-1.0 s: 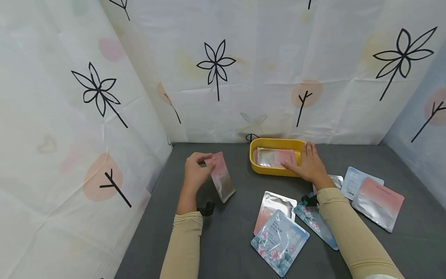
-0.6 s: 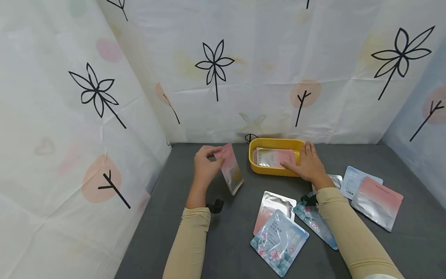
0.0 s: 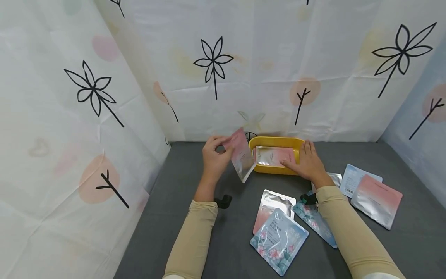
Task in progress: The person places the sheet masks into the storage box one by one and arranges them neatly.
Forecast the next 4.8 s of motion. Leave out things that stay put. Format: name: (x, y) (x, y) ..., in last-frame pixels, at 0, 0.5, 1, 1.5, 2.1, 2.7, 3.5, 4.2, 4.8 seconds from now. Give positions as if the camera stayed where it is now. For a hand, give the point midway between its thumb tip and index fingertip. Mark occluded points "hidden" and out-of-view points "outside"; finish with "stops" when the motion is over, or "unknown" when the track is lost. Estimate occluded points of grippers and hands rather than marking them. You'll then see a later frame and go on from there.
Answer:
pink and silver sheet mask packet: (241, 156) (243, 153) (254, 153) (277, 156) stops
left hand: (232, 142) (234, 141) (237, 145) (242, 151) (251, 174) (266, 198) (274, 214) (277, 223) (276, 227)

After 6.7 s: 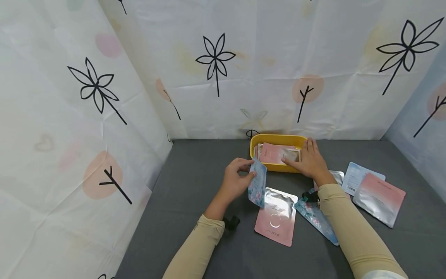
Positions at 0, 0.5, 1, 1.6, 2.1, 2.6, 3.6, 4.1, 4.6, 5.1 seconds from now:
blue floral sheet mask packet: (257, 183) (256, 178) (254, 171) (255, 164) (257, 162) (252, 157) (272, 153) stops
left hand: (255, 168) (253, 163) (249, 160) (245, 156) (246, 155) (243, 152) (264, 167) (264, 173) (265, 182) (268, 192)

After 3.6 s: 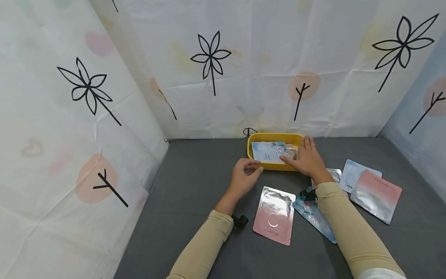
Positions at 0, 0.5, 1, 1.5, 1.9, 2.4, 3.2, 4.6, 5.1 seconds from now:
left hand: (262, 166) (261, 173) (263, 181) (266, 191) (268, 196) (268, 197) (267, 201) (267, 201) (267, 193)

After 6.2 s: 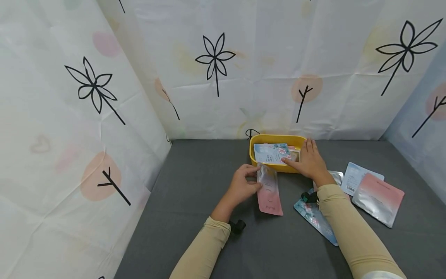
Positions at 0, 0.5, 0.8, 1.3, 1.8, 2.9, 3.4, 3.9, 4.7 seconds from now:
pink and silver sheet mask packet: (269, 190) (265, 186) (264, 185) (263, 183) (256, 174) (249, 160) (255, 159) (267, 157) (280, 153)
left hand: (261, 176) (260, 172) (260, 172) (259, 170) (250, 160) (235, 153) (240, 155) (255, 160) (259, 163)

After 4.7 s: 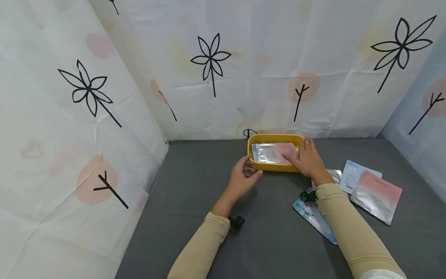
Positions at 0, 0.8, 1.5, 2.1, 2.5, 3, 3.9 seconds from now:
left hand: (256, 163) (254, 158) (262, 152) (266, 147) stops

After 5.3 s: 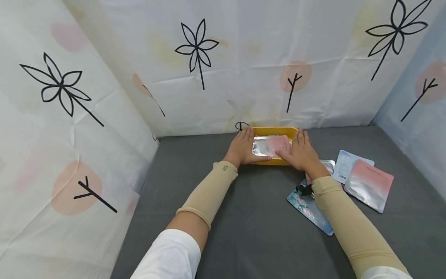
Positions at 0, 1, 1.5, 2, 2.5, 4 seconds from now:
pink and silver sheet mask packet: (369, 186) (369, 186) (369, 185) (368, 185) (368, 185) (357, 188)
right hand: (287, 142) (326, 160) (382, 172) (386, 182) (379, 180) (369, 172)

